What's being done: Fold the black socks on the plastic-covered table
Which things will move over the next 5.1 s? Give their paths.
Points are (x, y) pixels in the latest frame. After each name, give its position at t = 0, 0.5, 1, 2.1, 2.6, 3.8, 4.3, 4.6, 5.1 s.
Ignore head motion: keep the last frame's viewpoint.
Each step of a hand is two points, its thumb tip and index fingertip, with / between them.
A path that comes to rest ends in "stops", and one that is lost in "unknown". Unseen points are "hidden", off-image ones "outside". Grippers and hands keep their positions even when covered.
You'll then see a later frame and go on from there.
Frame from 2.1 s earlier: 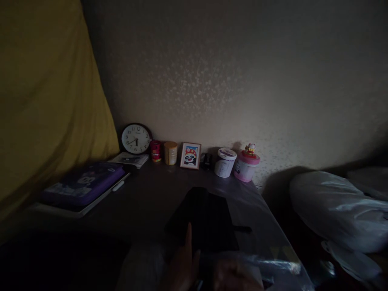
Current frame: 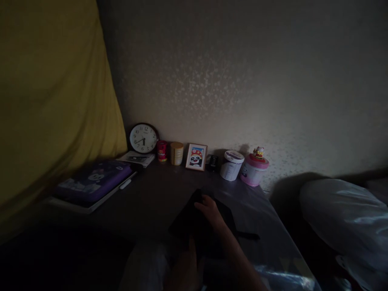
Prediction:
left hand: (198, 256)/(190, 233) (197, 254)/(184, 233) (199, 265)/(199, 230) (201, 258)/(191, 229) (198, 259)/(191, 230) (197, 256)/(190, 229) (195, 260)/(189, 232) unknown

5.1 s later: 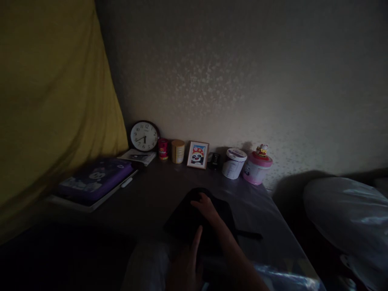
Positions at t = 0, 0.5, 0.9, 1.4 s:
left hand: (197, 261)/(197, 230) (203, 257)/(199, 245) (198, 260)/(199, 228) (197, 246)/(194, 223)
right hand: (192, 202)/(196, 193) (196, 197)/(195, 193) (207, 203)/(202, 200) (202, 195)/(199, 194)

